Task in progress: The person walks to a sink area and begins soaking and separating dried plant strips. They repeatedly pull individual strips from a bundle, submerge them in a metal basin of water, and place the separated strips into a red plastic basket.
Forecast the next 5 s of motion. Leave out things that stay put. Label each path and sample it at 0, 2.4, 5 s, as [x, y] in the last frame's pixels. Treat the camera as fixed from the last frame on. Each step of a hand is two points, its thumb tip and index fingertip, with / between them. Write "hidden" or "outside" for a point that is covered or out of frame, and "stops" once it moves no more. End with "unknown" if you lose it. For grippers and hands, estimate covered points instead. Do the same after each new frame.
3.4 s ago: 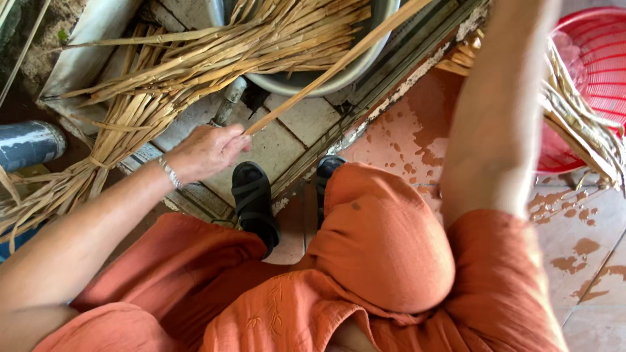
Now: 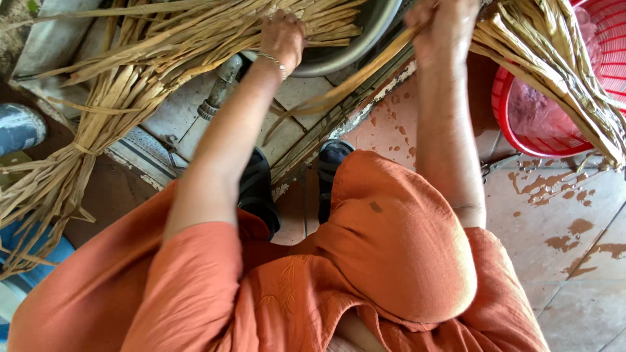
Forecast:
small bunch of dried plant strips: [362, 74] [381, 78] [383, 66]
left hand: [299, 42]/[296, 35] [283, 40]/[282, 30] [280, 62]/[274, 64]

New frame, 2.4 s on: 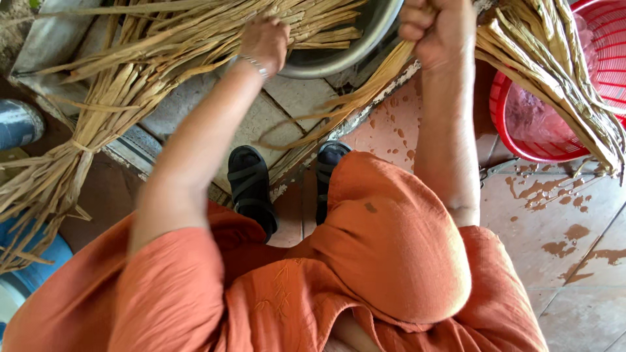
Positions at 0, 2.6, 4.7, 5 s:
small bunch of dried plant strips: [377, 80] [379, 67] [383, 28] [374, 54]
left hand: [281, 41]/[279, 31] [277, 63]/[272, 65] [300, 84]/[293, 92] [243, 77]/[239, 74]

